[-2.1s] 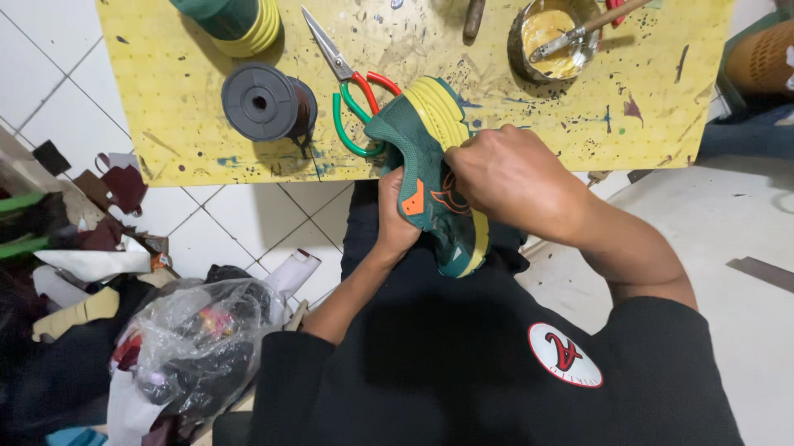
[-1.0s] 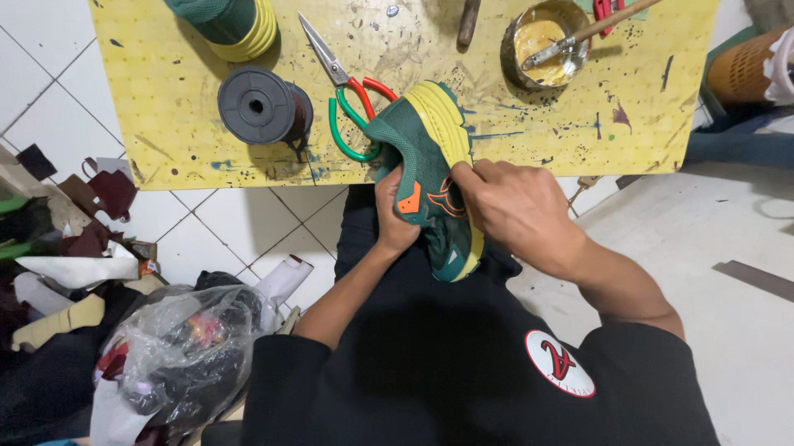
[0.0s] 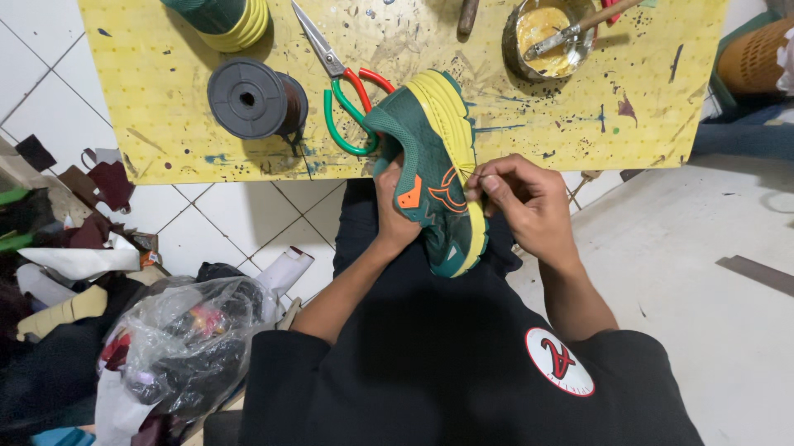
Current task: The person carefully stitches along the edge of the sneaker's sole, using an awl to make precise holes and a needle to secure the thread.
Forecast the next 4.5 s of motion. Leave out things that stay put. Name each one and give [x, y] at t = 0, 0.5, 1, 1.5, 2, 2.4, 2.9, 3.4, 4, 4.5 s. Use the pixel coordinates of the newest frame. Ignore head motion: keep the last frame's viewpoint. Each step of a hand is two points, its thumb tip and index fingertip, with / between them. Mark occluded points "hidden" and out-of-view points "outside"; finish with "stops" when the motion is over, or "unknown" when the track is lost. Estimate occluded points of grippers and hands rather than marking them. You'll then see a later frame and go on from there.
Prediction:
yellow stitching thread: [469, 173] [466, 165] [516, 164] [545, 163] [470, 167] [474, 188] [468, 195] [472, 189] [476, 189] hidden
left hand: [448, 176]/[439, 180] [444, 169]/[445, 166] [444, 176]/[442, 172] [441, 186]/[430, 192] [435, 190]/[420, 206] [380, 150]/[407, 138] [438, 191]/[434, 179] [431, 185]/[421, 198] [435, 190]/[423, 200] [395, 193]/[412, 165]
right hand: [482, 181]/[475, 185] [484, 173]/[472, 170] [470, 167]/[474, 174] [714, 152]/[718, 162] [620, 178]/[629, 133] [452, 206]/[498, 208] [449, 210]/[459, 200] [447, 200]/[482, 201] [450, 204]/[479, 196] [544, 176]/[513, 165]

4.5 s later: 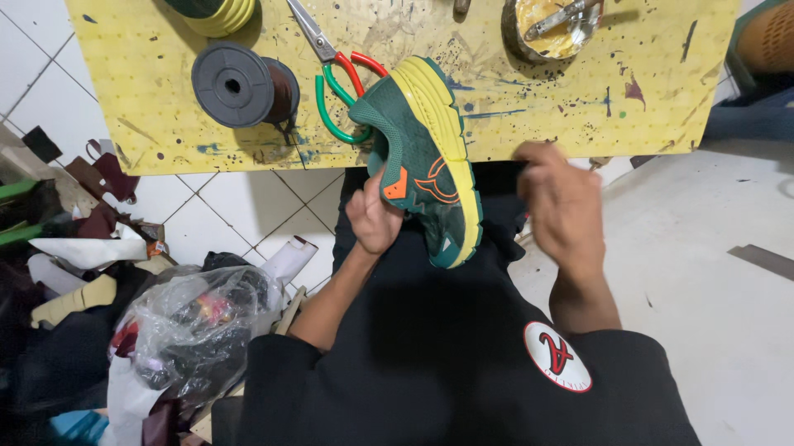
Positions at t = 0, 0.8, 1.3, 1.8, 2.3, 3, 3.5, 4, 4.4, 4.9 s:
left hand: [387, 183]/[405, 153] [438, 190]/[434, 173] [439, 188]/[436, 172] [438, 194]/[433, 181] [429, 192]/[425, 191] [390, 160]/[396, 158] [439, 185]/[429, 180] [435, 183]/[423, 187] [431, 178]/[425, 186] [427, 183]/[418, 194]
right hand: [538, 164]/[508, 153] [469, 174]/[458, 168] [472, 171]/[456, 167] [465, 165]/[467, 175] [457, 168]/[467, 176] [468, 163]/[473, 171] [469, 169]/[471, 173] [469, 173]/[464, 172] [498, 161]/[495, 148] [472, 169]/[466, 177]

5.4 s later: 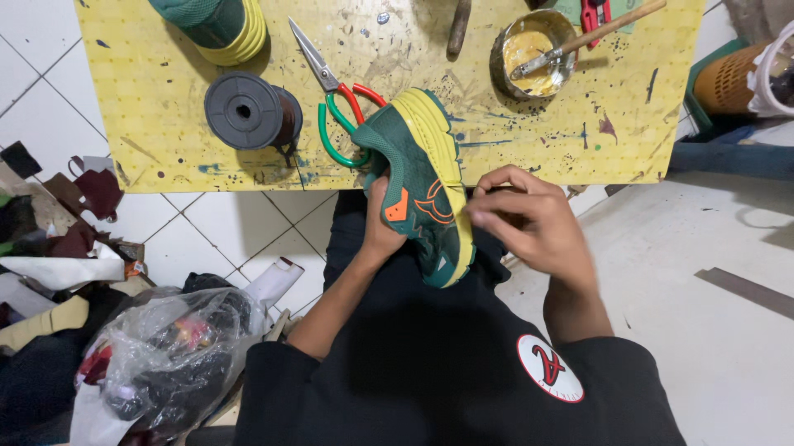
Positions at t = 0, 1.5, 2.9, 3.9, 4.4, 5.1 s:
yellow stitching thread: [459, 187] hidden [472, 199] [468, 208] hidden hidden
left hand: [428, 195]/[425, 192] [419, 206]/[426, 201] [435, 201]/[428, 201] [430, 202]/[408, 218] [424, 209]/[415, 215] [429, 207]/[434, 205]

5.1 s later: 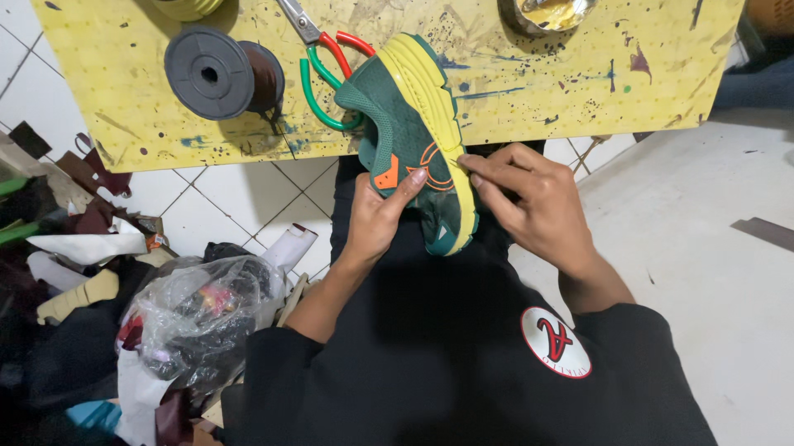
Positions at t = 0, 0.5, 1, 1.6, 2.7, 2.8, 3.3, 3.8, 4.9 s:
green sneaker with yellow sole: [416, 141] [416, 141] [413, 140] [407, 147] [418, 152] stops
left hand: [423, 175]/[429, 172] [423, 175]/[429, 165] [422, 177]/[426, 167] [425, 171]/[424, 186] [396, 146]/[402, 124] [427, 169]/[421, 144] [418, 167]/[416, 177] [434, 165]/[429, 149] [442, 165]/[434, 139]
right hand: [473, 178]/[460, 163] [476, 168]/[459, 160] [475, 166]/[457, 164] [456, 162]/[472, 172] [474, 157]/[471, 163] [476, 159]/[469, 162] [475, 175]/[469, 167] [494, 164]/[479, 160] [464, 158]/[456, 154]

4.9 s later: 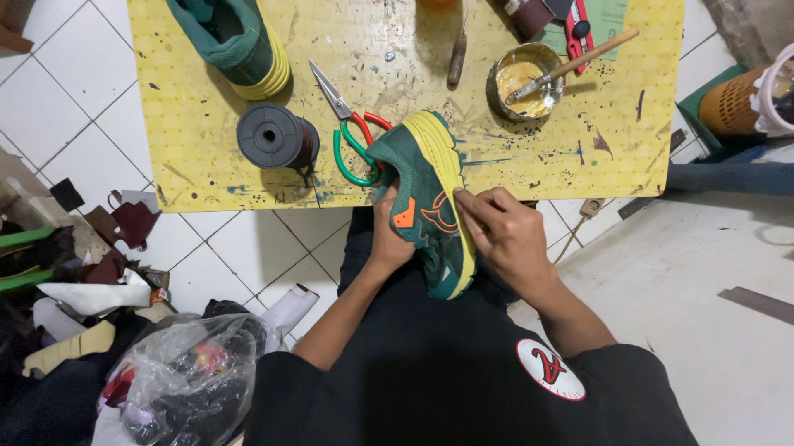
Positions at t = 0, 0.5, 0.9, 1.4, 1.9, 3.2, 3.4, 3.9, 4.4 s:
yellow stitching thread: hidden hidden hidden [463, 199] [608, 188] [511, 211] [475, 207] [463, 221] [473, 211]
left hand: [446, 210]/[439, 189] [445, 211]/[436, 189] [443, 219]/[431, 186] [443, 216]/[440, 198] [413, 197]/[423, 200] [385, 193]/[397, 181] [388, 195]/[398, 185] [412, 205]/[417, 198] [428, 215]/[426, 210]
right hand: [464, 203]/[458, 199] [461, 198]/[454, 197] [462, 199]/[458, 200] [474, 197]/[474, 214] [775, 206]/[772, 189] [465, 229]/[480, 259] [457, 233]/[455, 204] [436, 235]/[471, 241] [452, 232]/[476, 218]

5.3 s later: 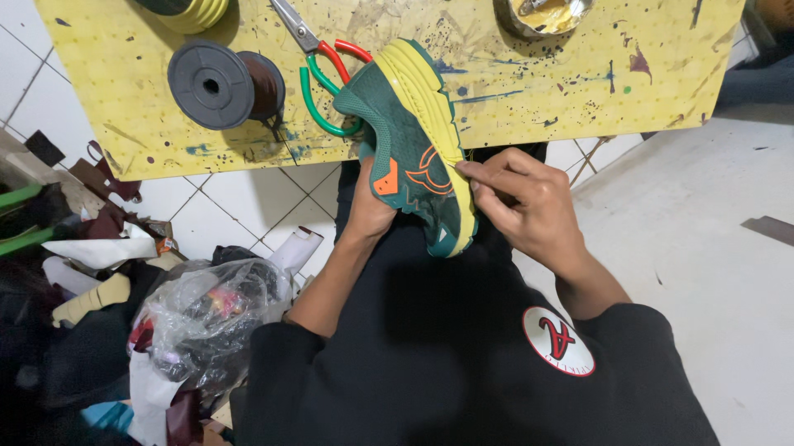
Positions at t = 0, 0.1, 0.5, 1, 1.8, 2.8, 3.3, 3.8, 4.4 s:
left hand: [423, 180]/[419, 177] [424, 179]/[420, 176] [425, 180]/[421, 177] [426, 186]/[422, 181] [386, 161]/[390, 155] [425, 181]/[416, 185] [435, 167]/[428, 141] [427, 164]/[423, 151] [435, 164]/[430, 145]
right hand: [475, 179]/[458, 170] [478, 177]/[459, 168] [482, 179]/[459, 166] [470, 178]/[457, 174] [468, 166]/[468, 172] [469, 171]/[474, 177] [482, 182]/[472, 200] [498, 210]/[492, 131] [456, 160]/[451, 163]

